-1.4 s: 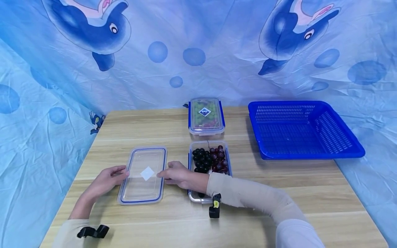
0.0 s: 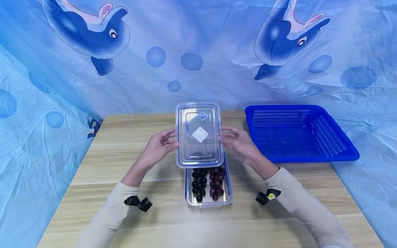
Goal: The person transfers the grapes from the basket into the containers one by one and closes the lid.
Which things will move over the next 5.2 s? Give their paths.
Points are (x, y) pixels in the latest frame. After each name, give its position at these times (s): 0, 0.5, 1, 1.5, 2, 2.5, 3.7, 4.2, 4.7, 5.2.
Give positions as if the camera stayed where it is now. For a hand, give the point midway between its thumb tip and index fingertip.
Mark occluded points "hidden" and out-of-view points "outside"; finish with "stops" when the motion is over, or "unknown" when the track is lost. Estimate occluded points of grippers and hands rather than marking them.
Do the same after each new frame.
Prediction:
clear plastic lid with blue trim: (199, 135) (206, 127) (208, 125) (210, 145) (207, 152) (207, 157) (206, 172) stops
left hand: (173, 136) (181, 130) (181, 134) (182, 139) (182, 144) (183, 153) (182, 166) (183, 166) stops
right hand: (216, 133) (222, 129) (221, 130) (224, 132) (224, 145) (224, 154) (223, 168) (221, 164) stops

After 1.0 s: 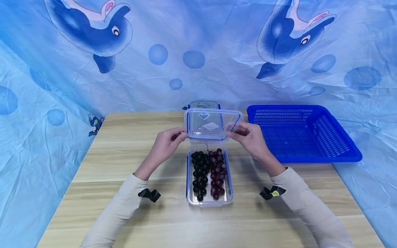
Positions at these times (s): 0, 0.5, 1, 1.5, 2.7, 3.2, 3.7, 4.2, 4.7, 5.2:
clear plastic lid with blue trim: (211, 125) (212, 145) (209, 151) (209, 156) (208, 171) stops
left hand: (183, 133) (185, 138) (184, 144) (185, 152) (184, 165) (185, 165) (186, 168) stops
right hand: (224, 130) (227, 132) (227, 145) (226, 154) (225, 168) (223, 163) (223, 164) (225, 162) (224, 168) (224, 167)

